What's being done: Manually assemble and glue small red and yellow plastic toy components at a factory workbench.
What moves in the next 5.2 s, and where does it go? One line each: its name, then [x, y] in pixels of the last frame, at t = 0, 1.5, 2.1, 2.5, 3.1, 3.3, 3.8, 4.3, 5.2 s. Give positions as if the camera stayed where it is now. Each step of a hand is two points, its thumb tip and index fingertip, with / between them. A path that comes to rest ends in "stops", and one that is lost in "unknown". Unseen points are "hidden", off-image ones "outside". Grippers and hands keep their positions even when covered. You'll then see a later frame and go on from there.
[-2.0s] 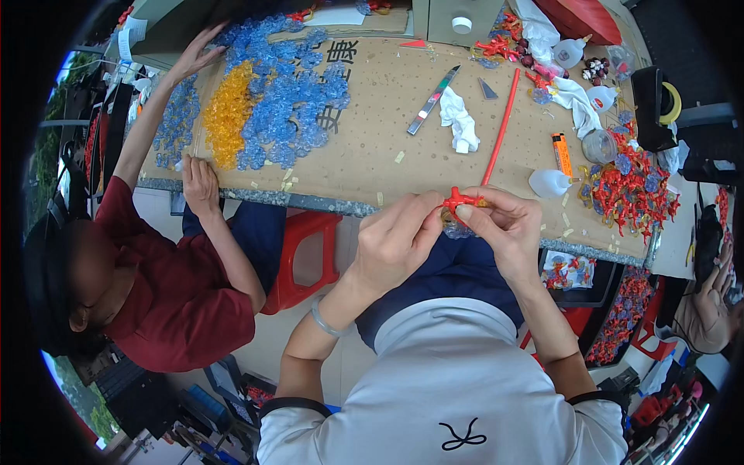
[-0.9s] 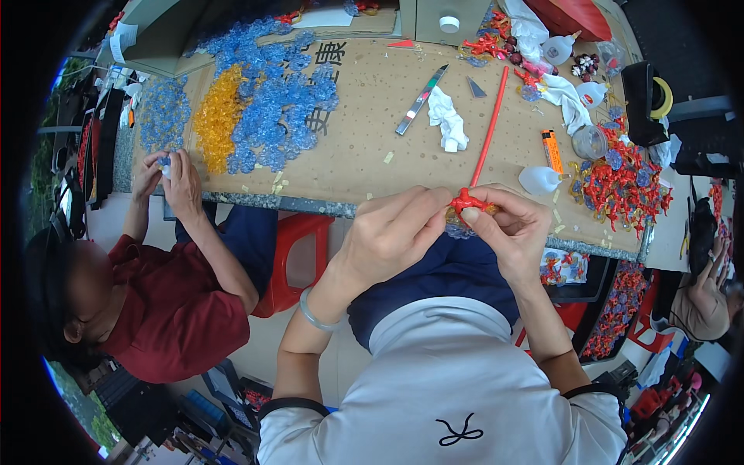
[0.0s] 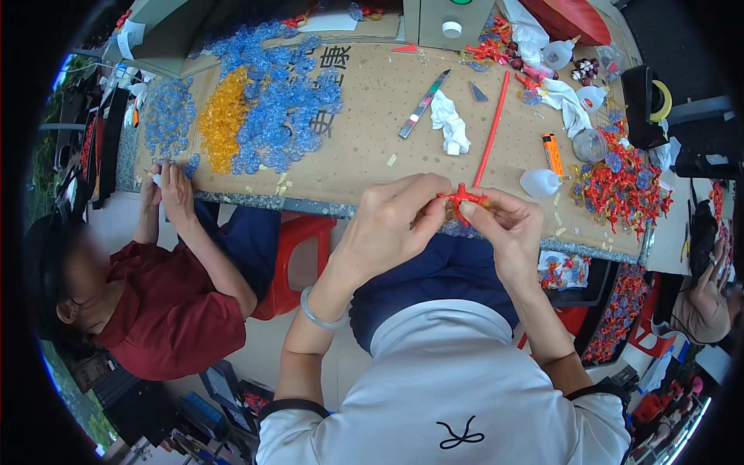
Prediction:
red plastic toy figure with yellow and blue base: [463, 201] [465, 211] [469, 197] [456, 202] [454, 238] [454, 243] [455, 238] [445, 235] [446, 237]
left hand: [438, 201]/[444, 189] [437, 211]/[445, 202] [458, 216]/[449, 183] [453, 209]/[452, 188] [449, 238]/[454, 234] [456, 245]/[459, 240] [463, 242]/[468, 229] [459, 246]/[454, 231] [462, 253]/[455, 238]
right hand: [465, 208]/[462, 190] [465, 220]/[464, 201] [471, 207]/[473, 188] [465, 218]/[464, 198] [468, 213]/[465, 210] [469, 216]/[466, 217] [474, 216]/[472, 214] [466, 226]/[469, 216] [474, 231]/[471, 226]

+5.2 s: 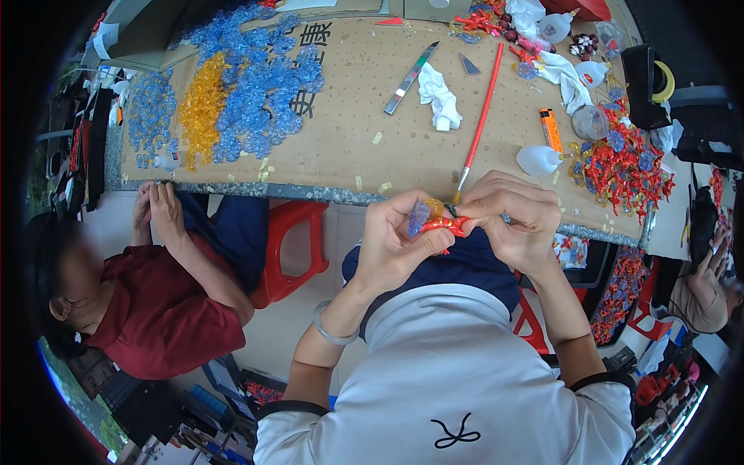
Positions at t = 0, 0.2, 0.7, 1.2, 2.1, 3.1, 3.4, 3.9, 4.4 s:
red plastic toy figure with yellow and blue base: [437, 220] [434, 217] [423, 204] [418, 206] [420, 207] [415, 201] [420, 190] [424, 191] [425, 204]
left hand: [455, 237]/[447, 220] [452, 233]/[445, 216] [440, 221]/[433, 204] [426, 212]/[431, 203] [422, 206]/[431, 202] [394, 180]/[430, 208] [378, 167]/[444, 182] [422, 193]/[424, 180] [431, 209]/[428, 193]
right hand: [468, 213]/[464, 208] [465, 210]/[459, 204] [456, 198]/[447, 188] [445, 198]/[441, 188] [443, 197]/[443, 189] [446, 187]/[428, 170] [447, 184]/[441, 175] [451, 197]/[452, 184] [457, 204]/[459, 200]

